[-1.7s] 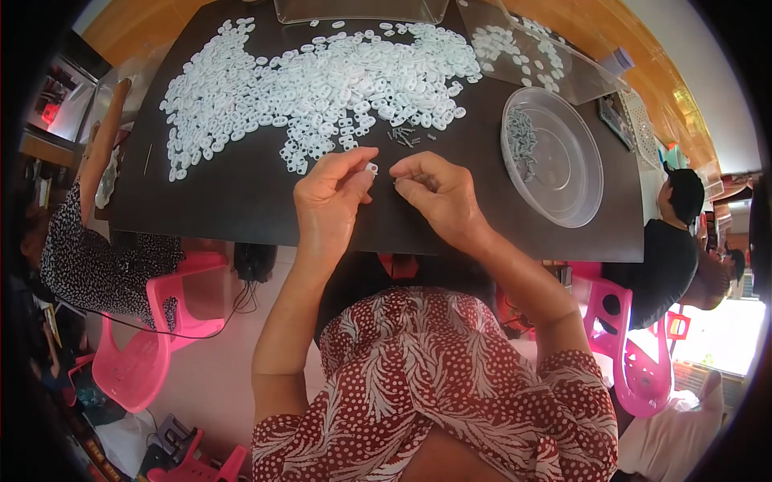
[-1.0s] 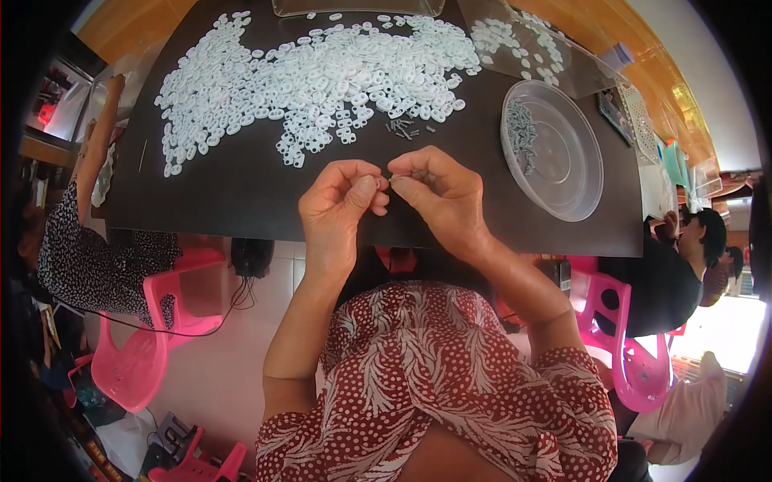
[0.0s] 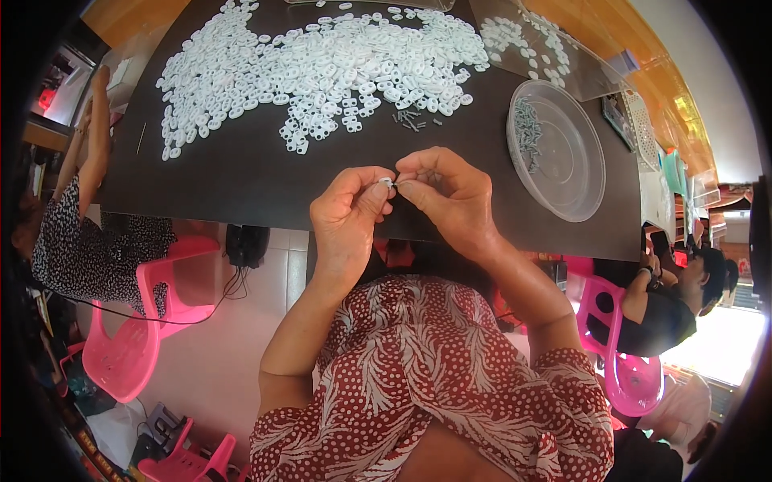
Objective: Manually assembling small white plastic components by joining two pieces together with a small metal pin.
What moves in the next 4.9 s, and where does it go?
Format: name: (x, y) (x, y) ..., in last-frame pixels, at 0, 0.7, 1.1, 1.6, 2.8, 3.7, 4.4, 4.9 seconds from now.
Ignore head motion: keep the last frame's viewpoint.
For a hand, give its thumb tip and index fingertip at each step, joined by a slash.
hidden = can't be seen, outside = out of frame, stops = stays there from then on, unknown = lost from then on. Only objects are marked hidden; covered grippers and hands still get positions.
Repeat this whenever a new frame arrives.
white oval two-hole plastic shell: hidden hidden hidden hidden hidden hidden (445, 115) (424, 150)
right hand: (404, 185)/(406, 167) (400, 185)/(397, 169) (405, 179)/(403, 174) (404, 181)/(403, 180) (448, 132)/(449, 125) (442, 109)/(444, 108) (451, 120)/(455, 119) (435, 147)/(428, 143)

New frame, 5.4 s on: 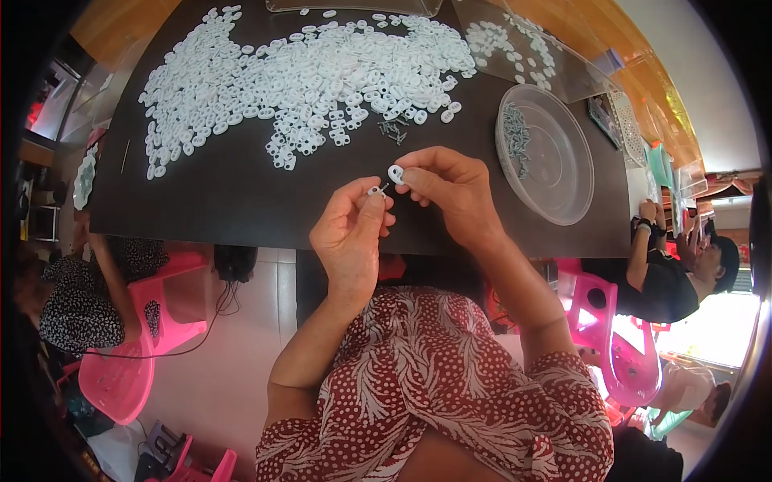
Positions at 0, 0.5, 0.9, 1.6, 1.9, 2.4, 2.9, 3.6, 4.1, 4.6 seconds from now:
white plastic insert piece: (375, 192) (376, 193) (374, 191) (389, 194) (394, 195) (390, 203) (382, 206) (378, 205) stops
white oval two-hole plastic shell: (396, 174) (390, 178) (383, 183) (390, 185) (395, 186) (389, 194) (381, 197) (380, 195) (379, 205) (377, 202)
left hand: (378, 198)/(378, 180) (378, 196)/(378, 183) (376, 196)/(375, 179) (379, 188)/(380, 169) (384, 191)/(383, 172) (379, 200)/(380, 179) (371, 206)/(371, 183) (365, 204)/(369, 183) (370, 217)/(368, 197) (359, 208)/(364, 197)
right hand: (410, 173)/(400, 166) (403, 179)/(396, 173) (396, 184)/(389, 178) (396, 205)/(397, 180) (400, 203)/(402, 179) (396, 213)/(398, 188) (388, 209)/(389, 185) (385, 211)/(387, 187) (383, 217)/(389, 197) (382, 212)/(389, 196)

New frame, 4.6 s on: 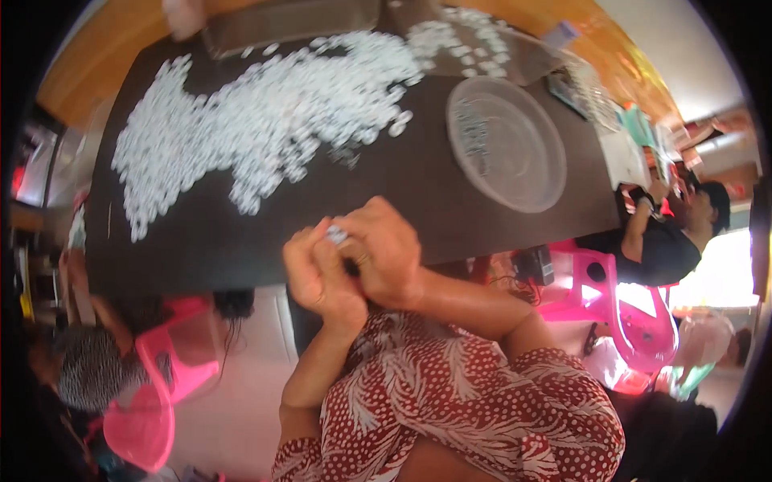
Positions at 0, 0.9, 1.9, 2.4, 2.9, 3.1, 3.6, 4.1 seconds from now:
white plastic insert piece: hidden hidden hidden hidden hidden (311, 185) (327, 194) (340, 217)
small metal pin: hidden hidden hidden hidden hidden hidden (373, 209) (349, 224)
left hand: (322, 240)/(325, 228) (324, 204)/(321, 192) (319, 206)/(318, 195) (319, 215)/(316, 204) (297, 189)/(304, 181) (300, 188)/(308, 179) (322, 200)/(321, 193) (334, 217)/(338, 212)
right hand: (343, 240)/(344, 225) (409, 116)/(404, 106) (400, 167)/(394, 164) (411, 176)/(407, 175) (401, 191)/(398, 186) (406, 193)/(402, 185) (383, 214)/(381, 201) (361, 224)/(357, 212)

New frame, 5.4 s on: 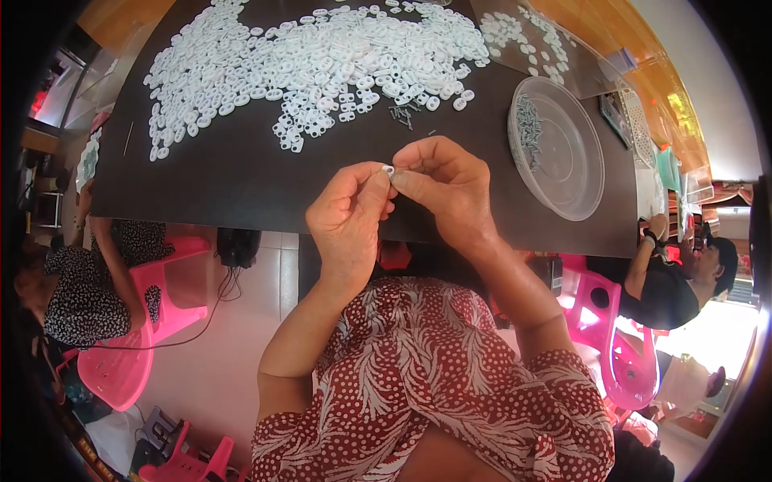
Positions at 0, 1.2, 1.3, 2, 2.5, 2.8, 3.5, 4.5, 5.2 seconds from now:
white plastic insert piece: (387, 171) (374, 172) (374, 171) (372, 167) (364, 167) (359, 167) (366, 176) (372, 183) (376, 183)
small metal pin: (393, 172) hidden hidden (384, 166) (376, 165) (371, 164) (378, 174) (380, 179) hidden
white oval two-hole plastic shell: (460, 104) (460, 104) (460, 104) (459, 107) (399, 169) (392, 173) (395, 178) (386, 171) (382, 176)
left hand: (383, 175)/(388, 170) (372, 176)/(373, 165) (372, 173)/(374, 163) (367, 168)/(368, 157) unknown
right hand: (400, 175)/(400, 160) (391, 177)/(395, 179) (392, 176)/(395, 178) (479, 113)/(466, 108) (408, 172)/(400, 164) (401, 176)/(394, 164) (402, 182)/(397, 167) (397, 173)/(394, 157) (396, 176)/(391, 170)

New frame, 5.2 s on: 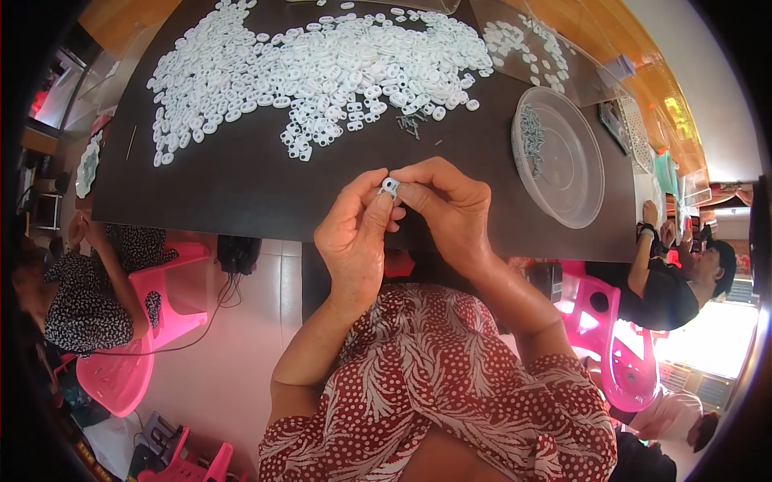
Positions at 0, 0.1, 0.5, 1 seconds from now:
right hand: (404, 186)/(400, 180) (406, 187)/(399, 181) (400, 206)/(393, 183) (401, 207)/(404, 179)

